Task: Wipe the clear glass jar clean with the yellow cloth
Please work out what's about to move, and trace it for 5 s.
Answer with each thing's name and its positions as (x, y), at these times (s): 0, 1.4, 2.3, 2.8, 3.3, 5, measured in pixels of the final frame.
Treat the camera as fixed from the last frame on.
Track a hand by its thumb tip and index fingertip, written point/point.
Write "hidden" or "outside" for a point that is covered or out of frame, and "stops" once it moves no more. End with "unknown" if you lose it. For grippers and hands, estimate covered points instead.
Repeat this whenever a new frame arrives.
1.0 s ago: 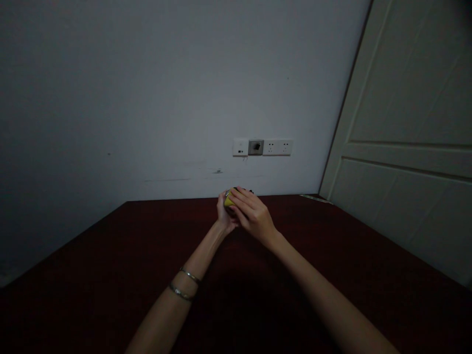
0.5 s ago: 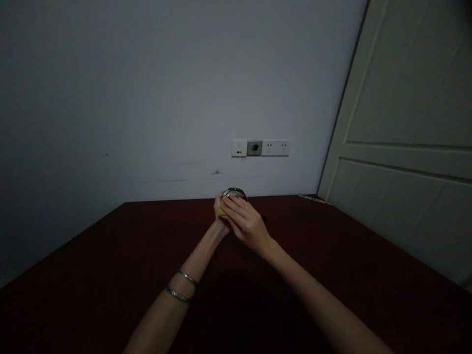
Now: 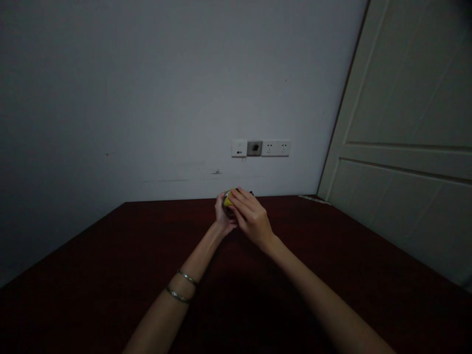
clear glass dish: (232, 206) (242, 207) (242, 207) (239, 203) (244, 207) (238, 200)
yellow and black cloth: (230, 200) (254, 207) (255, 209) (249, 207) (256, 208) (249, 203)
left hand: (223, 192)/(234, 199) (248, 218)/(238, 192) (246, 216)/(243, 202) (245, 212)/(235, 198) (247, 215)/(248, 205) (244, 206)/(236, 195)
right hand: (233, 209)/(225, 197) (251, 193)/(244, 197) (252, 196)/(247, 200) (249, 194)/(242, 198) (254, 194)/(248, 200) (251, 190)/(245, 194)

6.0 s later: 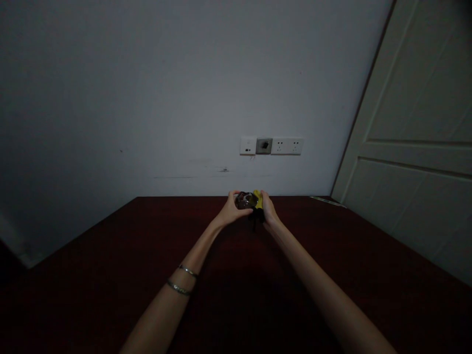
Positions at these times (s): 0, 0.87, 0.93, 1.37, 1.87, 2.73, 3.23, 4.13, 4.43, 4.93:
left hand: (252, 211)/(243, 193) (250, 213)/(240, 194) (251, 213)/(238, 193) (253, 213)/(253, 196) (252, 208)/(238, 190) (252, 213)/(248, 196) (253, 206)/(245, 188) (249, 204)/(252, 195) (249, 211)/(247, 191) (253, 212)/(243, 189)

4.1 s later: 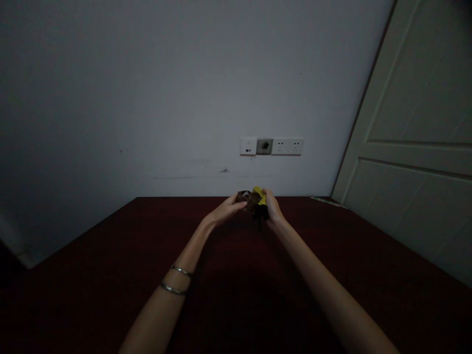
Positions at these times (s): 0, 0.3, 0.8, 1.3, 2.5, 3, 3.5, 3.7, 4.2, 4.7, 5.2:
clear glass dish: (249, 200) (248, 199) (246, 199) (247, 197) (247, 195) (251, 197) (244, 196) (241, 196) (241, 194) (242, 195) (248, 198)
yellow and black cloth: (261, 202) (259, 203) (258, 202) (259, 202) (260, 199) (267, 197) (260, 201) (258, 202) (249, 233) stops
left hand: (248, 203)/(251, 194) (248, 211)/(246, 190) (252, 211)/(242, 188) (252, 209)/(247, 189) (253, 202)/(240, 186) (255, 208)/(252, 192) (251, 209)/(243, 190) (248, 205)/(240, 191) (245, 199)/(240, 189) (246, 200)/(241, 190) (250, 204)/(249, 194)

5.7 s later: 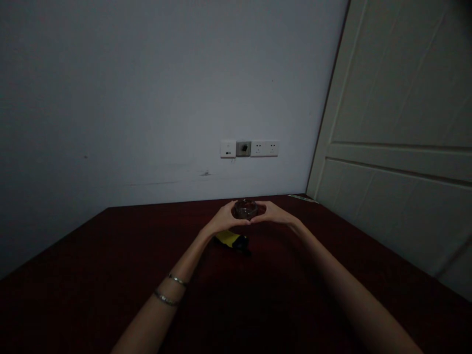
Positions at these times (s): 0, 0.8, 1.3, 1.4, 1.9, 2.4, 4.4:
clear glass dish: (246, 209) (284, 231) (285, 232) (284, 232) (285, 233) stops
left hand: (250, 223)/(248, 205) (292, 245)/(284, 225) (293, 248)/(283, 226) (293, 248)/(284, 227) (293, 250)/(284, 228) (293, 251)/(284, 228) (242, 216)/(230, 203)
right hand: (252, 222)/(243, 207) (294, 241)/(282, 225) (295, 242)/(281, 226) (295, 242)/(282, 226) (295, 244)/(281, 227) (294, 245)/(281, 227) (253, 213)/(244, 209)

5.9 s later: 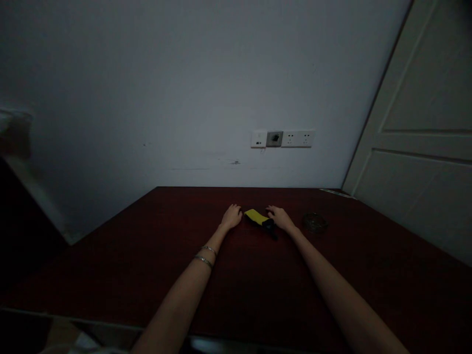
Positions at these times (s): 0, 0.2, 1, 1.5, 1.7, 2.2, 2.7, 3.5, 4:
clear glass dish: (314, 223) (314, 223) (314, 223) (315, 220) (315, 219) (313, 216) (266, 198) (198, 210) (199, 220)

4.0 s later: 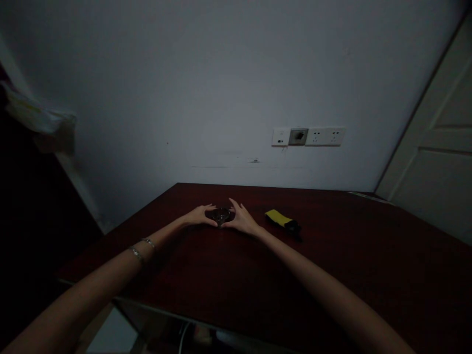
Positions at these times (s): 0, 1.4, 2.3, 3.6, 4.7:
yellow and black cloth: (282, 220) hidden (286, 223) (227, 229) (225, 231)
left hand: (216, 227)/(220, 210) (224, 204)/(219, 195) (287, 226)/(289, 225) (228, 232)/(223, 219) (197, 237)/(199, 236)
right hand: (222, 226)/(229, 198) (262, 216)/(257, 206) (315, 223)/(310, 208) (239, 233)/(231, 215) (248, 231)/(241, 227)

